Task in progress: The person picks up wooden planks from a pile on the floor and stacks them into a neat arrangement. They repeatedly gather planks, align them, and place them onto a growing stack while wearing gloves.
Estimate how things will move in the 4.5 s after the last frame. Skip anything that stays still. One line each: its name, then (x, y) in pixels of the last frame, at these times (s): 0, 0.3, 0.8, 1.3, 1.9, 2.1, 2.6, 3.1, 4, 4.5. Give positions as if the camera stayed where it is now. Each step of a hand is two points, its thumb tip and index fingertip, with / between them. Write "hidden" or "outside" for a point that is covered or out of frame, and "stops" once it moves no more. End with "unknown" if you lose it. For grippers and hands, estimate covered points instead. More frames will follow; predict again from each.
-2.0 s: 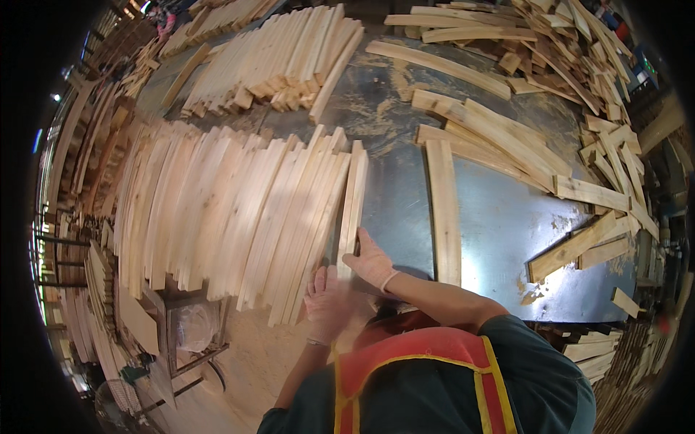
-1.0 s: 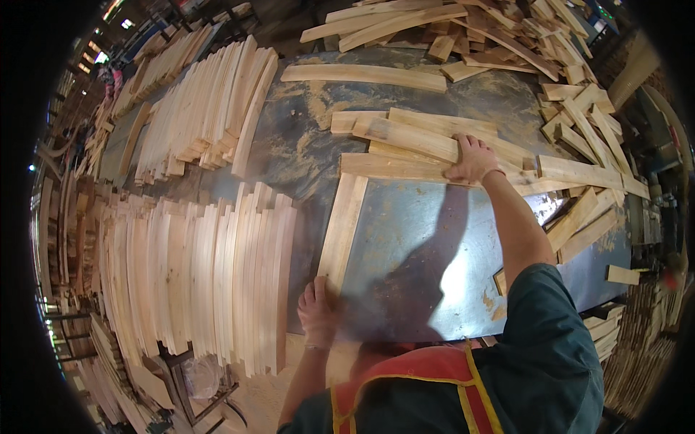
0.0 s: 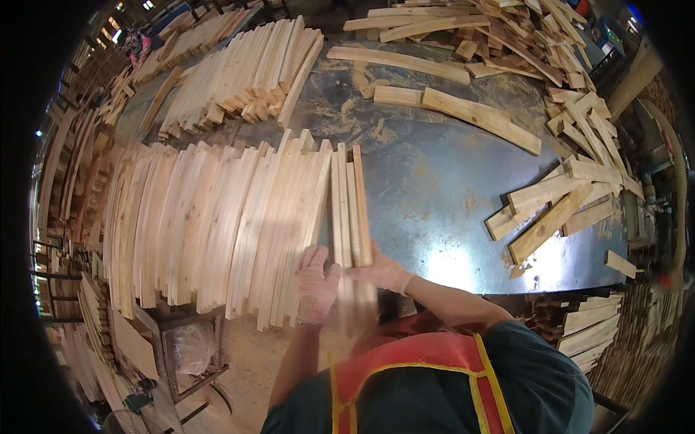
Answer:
pale wooden plank: (338, 230) (319, 223) hidden hidden hidden hidden hidden hidden hidden hidden
pale wooden plank: (362, 226) (341, 226) hidden hidden hidden hidden hidden hidden hidden hidden
pale wooden plank: (349, 226) (330, 224) hidden hidden hidden hidden hidden hidden hidden hidden
pale wooden plank: (548, 191) (548, 191) (544, 195) (523, 201) (416, 223) (402, 223) (382, 230) (341, 231) hidden hidden
yellowish wooden plank: (595, 173) (595, 173) (595, 173) (517, 167) (543, 151) (477, 220) (394, 246) (356, 221) hidden hidden
pale wooden plank: hidden hidden hidden (546, 171) (546, 171) (546, 171) (546, 171) (516, 171) (363, 262) hidden
knotty brownish plank: hidden hidden hidden hidden hidden hidden hidden hidden (344, 254) (363, 233)
left hand: (337, 267)/(322, 250) (333, 270)/(315, 244) (448, 268)/(443, 226) (462, 257)/(466, 230) (384, 330)/(377, 309) (386, 330)/(379, 307) (381, 326)/(364, 313) (350, 318)/(343, 301) (296, 344)/(309, 324) (359, 325)/(329, 296)
right hand: (353, 270)/(365, 242) (395, 255)/(387, 229) (486, 232)/(473, 217) (512, 183)/(501, 161) (574, 131)/(563, 117) (498, 181)/(491, 183) (395, 225)/(398, 233) (515, 186)/(501, 158) (378, 212)/(382, 211) (385, 251)/(367, 243)

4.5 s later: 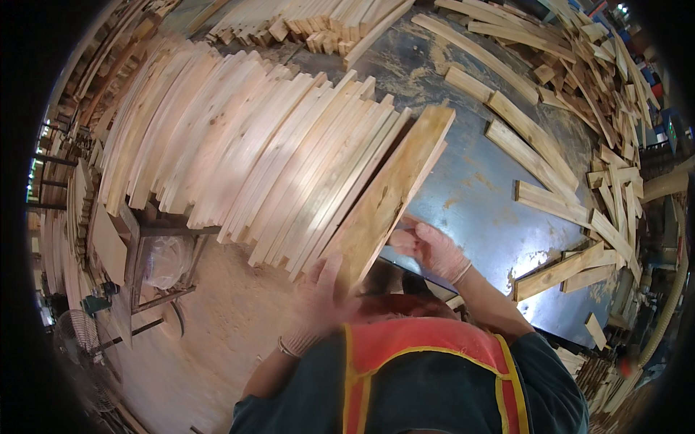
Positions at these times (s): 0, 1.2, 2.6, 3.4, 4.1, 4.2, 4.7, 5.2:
knotty brownish plank: (389, 201) (622, 47) hidden hidden hidden hidden hidden hidden
pale wooden plank: (554, 204) (554, 204) (405, 213) hidden hidden hidden hidden hidden
long wooden plank: hidden hidden (537, 166) (503, 168) (562, 196) (540, 191) (470, 206) (474, 211)
left hand: (360, 293)/(340, 253) (375, 228)/(368, 213) (284, 299)/(311, 299) (298, 215)/(291, 208) (271, 182)/(264, 152) (358, 236)/(354, 195) (385, 264)/(394, 233) (439, 248)/(458, 220)
right hand: (415, 227)/(394, 213) (588, 123)/(591, 118) (405, 210)/(411, 184) (499, 178)/(507, 162) (585, 187)/(585, 181) (580, 182)/(573, 174) (519, 192)/(508, 184) (512, 176)/(496, 173)

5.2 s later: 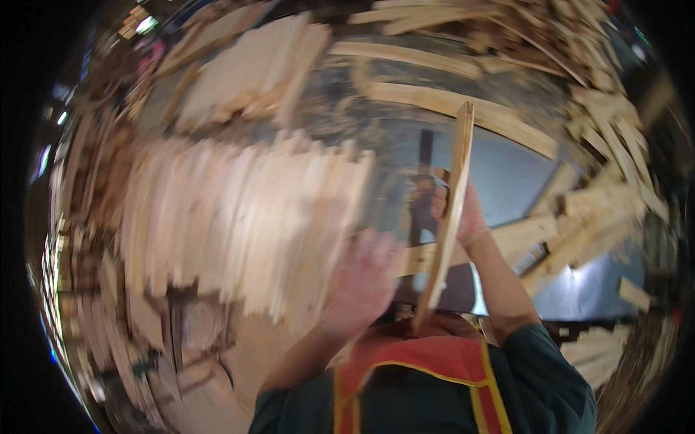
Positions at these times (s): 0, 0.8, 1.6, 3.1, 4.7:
long wooden plank: (448, 217) (381, 237) hidden hidden hidden
knotty wooden plank: (483, 245) (438, 253) (353, 243) (372, 237) hidden
bundle of aligned planks: hidden hidden hidden (332, 232) (325, 188)
left hand: (389, 271)/(398, 240) (167, 255)/(160, 248) (290, 306)/(300, 304) (298, 266)/(302, 248) (275, 255)/(264, 225)
right hand: (460, 172)/(440, 176) (477, 262)/(475, 232) (348, 252)/(371, 237) (385, 265)/(390, 244) (388, 204)/(397, 198)

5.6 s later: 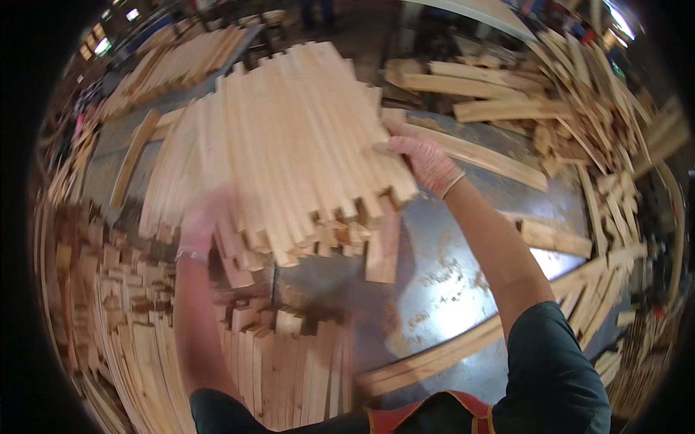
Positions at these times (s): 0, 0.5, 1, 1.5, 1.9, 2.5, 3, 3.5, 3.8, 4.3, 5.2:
split wooden plank: (451, 353) (485, 320) (479, 320) (422, 364) (349, 428) (567, 250) (622, 86) hidden hidden hidden hidden
yellowish wooden plank: (592, 271) (592, 271) (545, 234) (476, 325) (345, 362) hidden hidden hidden hidden hidden hidden
pale wooden plank: hidden hidden (630, 313) (630, 313) (630, 313) (630, 313) (591, 249) (548, 328) (406, 383) hidden hidden
pale wooden plank: hidden hidden hidden hidden hidden (574, 305) (574, 305) (574, 305) (527, 348) (514, 306) (377, 312)
knotty yellowish plank: hidden hidden hidden hidden hidden hidden hidden hidden (603, 328) (603, 328) (543, 346)
left hand: (224, 192)/(226, 188) (436, 358)/(430, 323) (450, 369)/(431, 341) (403, 390)/(373, 374) (343, 433)/(336, 420) (451, 381)/(440, 358) (487, 375)/(479, 362) (481, 370)/(473, 353) (359, 408)/(356, 398) (502, 380)/(500, 352) (400, 412)/(389, 400)
right hand: (390, 139)/(379, 131) (512, 298)/(506, 274) (554, 236)/(551, 238) (483, 332)/(480, 322) (354, 411)/(344, 398) (536, 332)/(527, 304) (569, 260)/(583, 244) (493, 369)/(503, 331) (555, 358)/(572, 348) (560, 356)/(578, 332) (540, 351)/(540, 335)

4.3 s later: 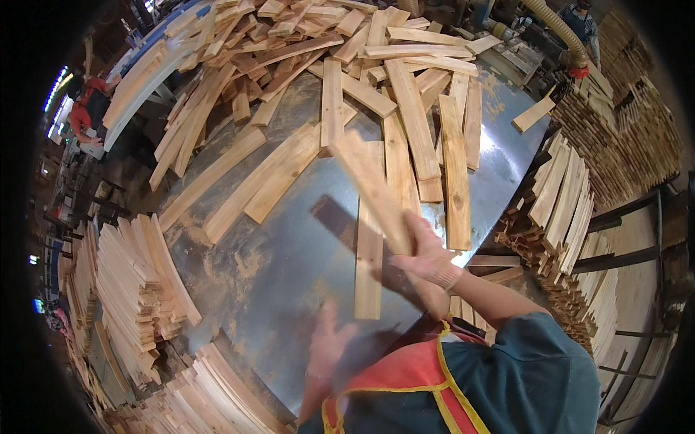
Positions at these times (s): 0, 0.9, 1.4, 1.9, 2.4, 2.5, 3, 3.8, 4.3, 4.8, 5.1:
pale wooden plank: (389, 222) (273, 328) hidden hidden hidden hidden hidden hidden hidden hidden hidden
knotty yellowish plank: (455, 174) (381, 259) (262, 346) (241, 391) hidden hidden hidden hidden hidden hidden hidden
pale wooden plank: (413, 119) (413, 119) (413, 119) (360, 220) (299, 273) (293, 286) (227, 413) hidden hidden hidden hidden
pale wooden plank: hidden hidden (346, 170) (346, 170) (305, 187) (304, 197) (237, 360) (250, 397) hidden hidden hidden
pale wooden plank: hidden hidden hidden hidden hidden hidden (376, 158) (374, 246) (312, 290) (271, 321) (267, 348)
pale wooden plank: hidden hidden hidden hidden hidden hidden hidden (406, 105) (406, 105) (313, 243) (267, 335)
left hand: (347, 329)/(327, 304) (298, 398)/(280, 393) (308, 385)/(292, 377) (285, 400)/(260, 395) (349, 313)/(322, 286) (346, 328)/(319, 302) (290, 410)/(265, 406) (286, 407)/(258, 403) (359, 300)/(317, 286) (320, 341)/(294, 327) (325, 352)/(303, 344)
right hand: (394, 261)/(407, 213) (384, 267)/(379, 248) (307, 388)/(294, 373) (395, 221)/(394, 185) (365, 210)/(334, 188) (369, 191)/(339, 171) (320, 292)/(322, 307) (378, 203)/(388, 185) (348, 212)/(337, 195) (348, 242)/(347, 233) (305, 347)/(315, 335)

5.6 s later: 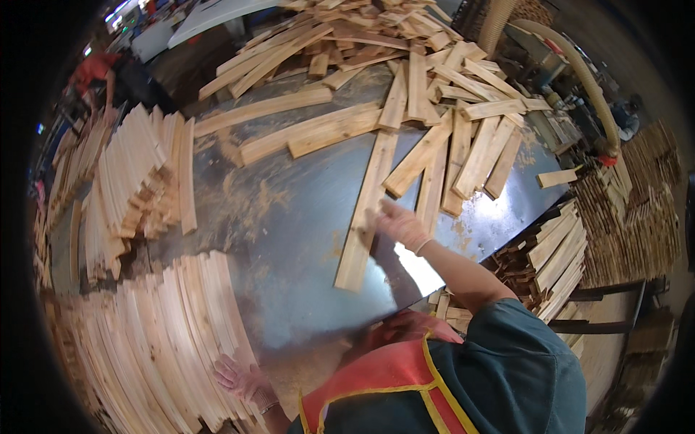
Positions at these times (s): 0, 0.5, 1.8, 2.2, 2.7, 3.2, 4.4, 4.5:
long knotty plank: (367, 208) (366, 200) (311, 171) (311, 171) (311, 171) hidden hidden hidden
pale wooden plank: (477, 157) (475, 157) (245, 330) (247, 332) (247, 332) hidden hidden hidden
pale wooden plank: (494, 109) (494, 109) (494, 109) (401, 138) (289, 172) (259, 325) hidden hidden
knotty yellowish plank: hidden hidden hidden hidden hidden (420, 148) (420, 148) (404, 143)
left hand: (252, 363)/(222, 355) (364, 283)/(340, 256) (300, 359)/(266, 343) (344, 331)/(317, 310) (355, 313)/(331, 294) (292, 350)/(290, 329) (362, 293)/(355, 280) (367, 289)/(358, 272)
right hand: (376, 217)/(383, 203) (461, 166)/(474, 171) (285, 290)/(278, 273) (413, 149)/(402, 131) (337, 196)/(317, 165) (309, 308)/(306, 283) (392, 136)/(383, 107) (405, 158)/(390, 133)

